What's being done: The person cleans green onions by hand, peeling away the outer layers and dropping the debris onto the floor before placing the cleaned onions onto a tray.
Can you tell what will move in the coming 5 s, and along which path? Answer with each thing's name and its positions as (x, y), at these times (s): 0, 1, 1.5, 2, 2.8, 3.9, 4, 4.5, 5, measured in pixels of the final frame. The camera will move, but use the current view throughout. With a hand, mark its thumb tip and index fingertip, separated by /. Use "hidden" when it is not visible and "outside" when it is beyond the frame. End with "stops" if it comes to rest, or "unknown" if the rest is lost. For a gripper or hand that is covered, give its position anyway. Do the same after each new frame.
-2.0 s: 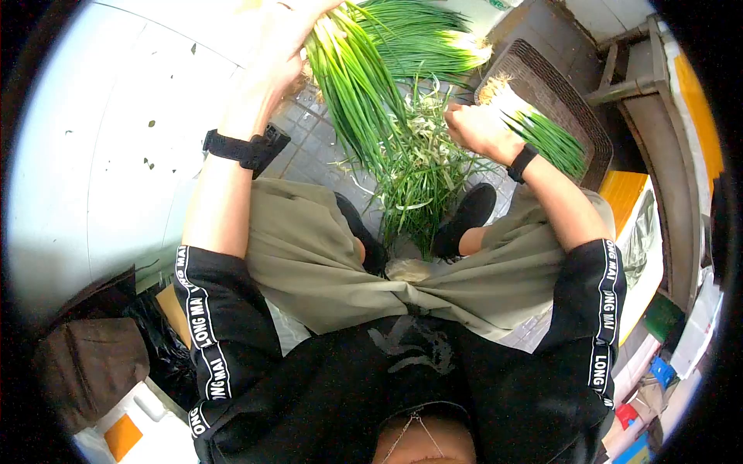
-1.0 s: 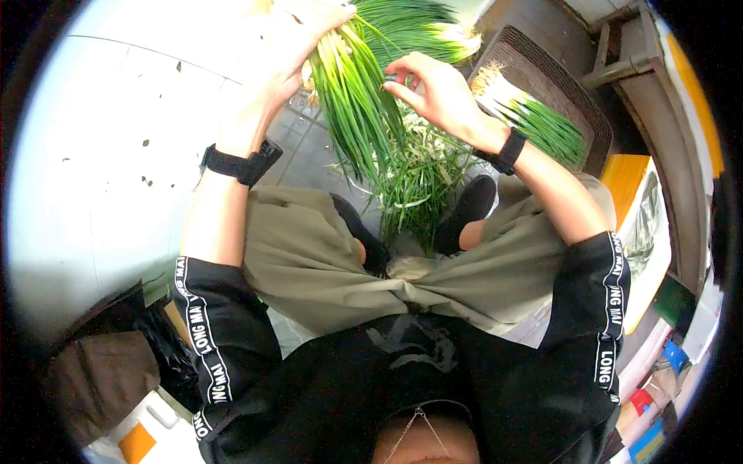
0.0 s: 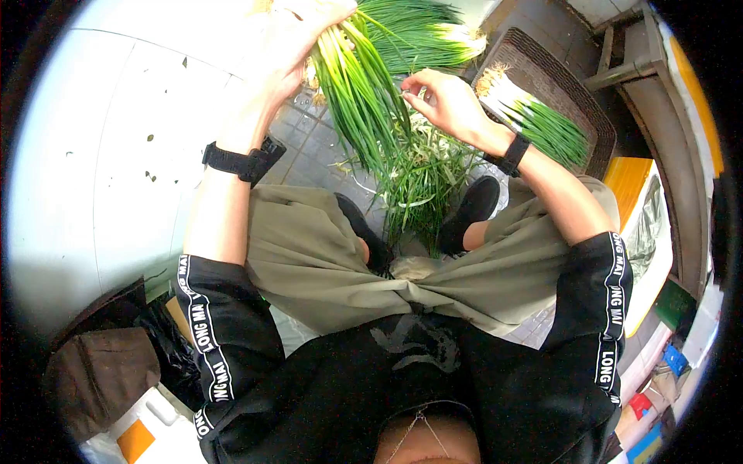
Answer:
bunch of green onions: (352, 70) (310, 93) hidden hidden (368, 63) (376, 45) (373, 47) (378, 58) (386, 53)
left hand: (353, 4)/outside (325, 20)/(321, 10) unknown
right hand: (411, 93)/(409, 84) (405, 144)/(406, 140) unknown

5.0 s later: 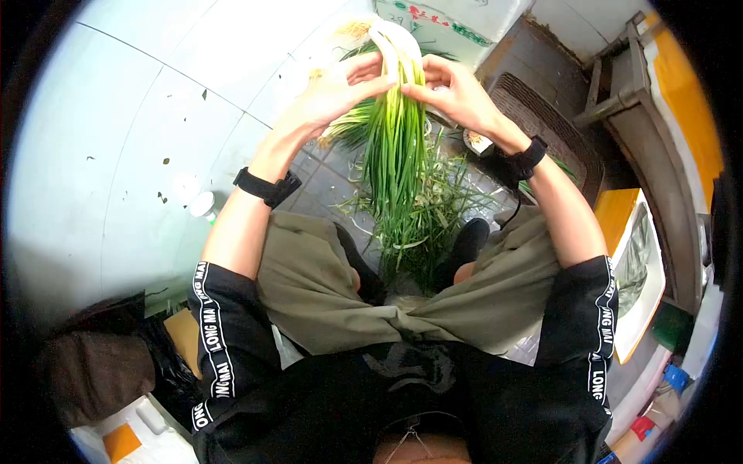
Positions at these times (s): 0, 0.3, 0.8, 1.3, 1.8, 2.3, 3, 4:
bunch of green onions: (398, 110) (400, 110) (398, 131) stops
left hand: (398, 79)/(393, 52) (408, 89)/(403, 59) (406, 103)/(406, 73) (402, 103)/(405, 73) (401, 105)/(411, 70) (399, 119)/(408, 66) (396, 113)/(407, 73) (422, 103)/(414, 65)
right hand: (403, 86)/(405, 73) (406, 85)/(405, 70) (413, 85)/(409, 65) (416, 74)/(421, 65) (406, 90)/(418, 84) (403, 96)/(413, 92) (418, 77)/(416, 55) (437, 41)/(448, 37)

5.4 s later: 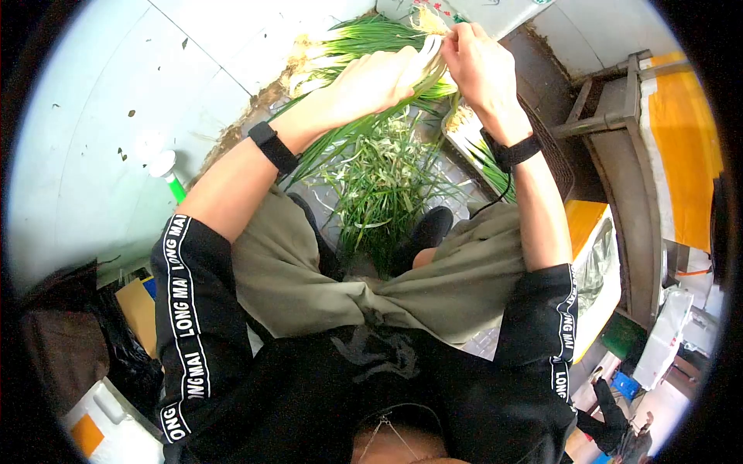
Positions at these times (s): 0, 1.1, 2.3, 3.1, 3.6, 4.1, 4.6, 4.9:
bunch of green onions: (395, 102) (402, 105) (395, 104) (372, 102) (392, 102) (388, 100) (395, 105) (394, 103)
left hand: (411, 85)/(407, 61) (440, 82)/(430, 63) (431, 82)/(421, 67) (385, 69)/(390, 53) (398, 86)/(410, 62) (400, 75)/(410, 54) (402, 73)/(413, 60) (401, 68)/(412, 54)
right hand: (448, 36)/(458, 35) (434, 31)/(441, 27) (427, 86)/(441, 76) (400, 86)/(409, 76) (418, 64)/(431, 57) (412, 74)/(416, 70) (433, 58)/(443, 53) (420, 70)/(427, 62)

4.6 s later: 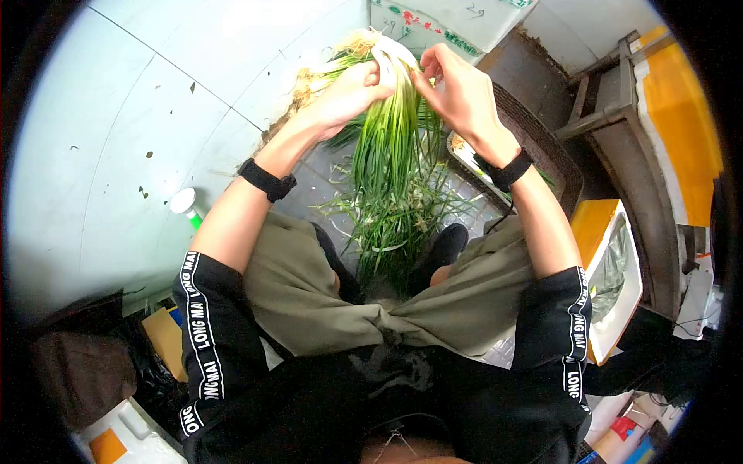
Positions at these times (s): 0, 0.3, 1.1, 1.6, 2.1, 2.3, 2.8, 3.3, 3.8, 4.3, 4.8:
bunch of green onions: (392, 114) (392, 113) (382, 98) (379, 105) (380, 94) (378, 95) (378, 102) (379, 113) (380, 129) (390, 133) (376, 113)
left hand: (395, 86)/(404, 75) (394, 82)/(403, 69) (380, 63)/(380, 50) (393, 72)/(390, 49) (382, 53)/(385, 43) (380, 52)/(382, 41) (388, 58)/(392, 49) (393, 69)/(395, 61) (400, 113)/(406, 71) (409, 125)/(415, 92) (385, 77)/(387, 66)
right hand: (419, 71)/(427, 66) (409, 82)/(414, 74) (381, 110)/(398, 98) (390, 105)/(394, 96) (405, 90)/(401, 84) (406, 94)/(405, 92) (398, 98)/(407, 92) (398, 93)/(411, 78) (397, 100)/(405, 99) (472, 34)/(477, 34) (426, 117)/(436, 108)

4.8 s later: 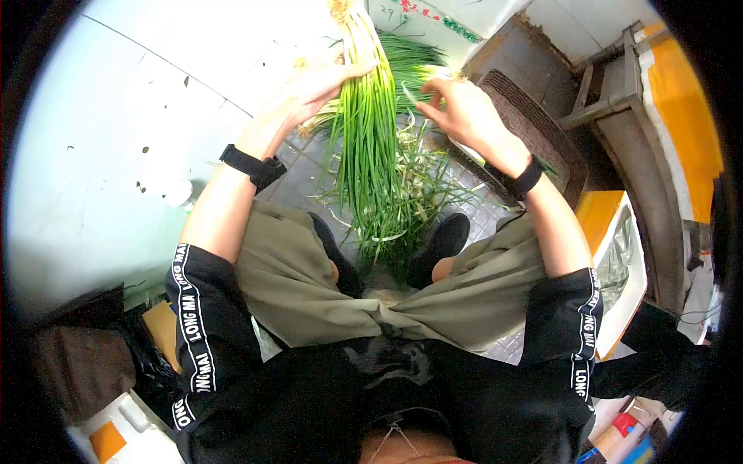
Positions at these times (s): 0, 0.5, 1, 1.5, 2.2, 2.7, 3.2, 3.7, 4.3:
bunch of green onions: (368, 99) (374, 100) (390, 108) (378, 113) (349, 91) (370, 103) (373, 102) (374, 93) (371, 93)
left hand: (376, 62)/(379, 51) (384, 66)/(389, 59) (405, 80)/(411, 68) (407, 79)/(404, 66) (366, 53)/(372, 56) (390, 64)/(395, 64) (391, 67)/(393, 65) (380, 52)/(389, 53) (358, 37)/(377, 40)
right hand: (422, 102)/(431, 93) (390, 80)/(397, 75) (455, 21)/(466, 25) (438, 27)/(446, 25) (435, 78)/(442, 77) (399, 86)/(414, 72) (409, 78)/(415, 74) (409, 66)/(407, 66) (401, 91)/(411, 80)

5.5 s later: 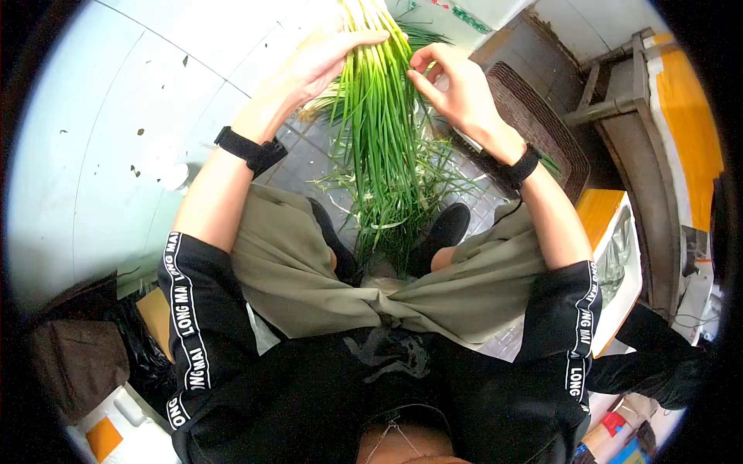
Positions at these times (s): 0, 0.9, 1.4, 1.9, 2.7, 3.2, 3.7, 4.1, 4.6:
bunch of green onions: (377, 81) (383, 87) (393, 85) (392, 88) (392, 96) (394, 99) (397, 100) stops
left hand: (386, 31)/(394, 25) (399, 42)/(407, 32) (402, 47)/(400, 32) (405, 49)/(407, 39) (410, 67)/(418, 56) (416, 71)/(418, 62) (417, 69)/(423, 57) (414, 83)/(420, 73) (418, 78)/(419, 69)
right hand: (413, 71)/(419, 59) (399, 58)/(417, 36) (418, 52)/(419, 42) (417, 51)/(418, 37) (429, 36)/(433, 26) (425, 45)/(427, 35) (450, 24)/(457, 22) (470, 14)/(480, 6) (424, 48)/(428, 33)

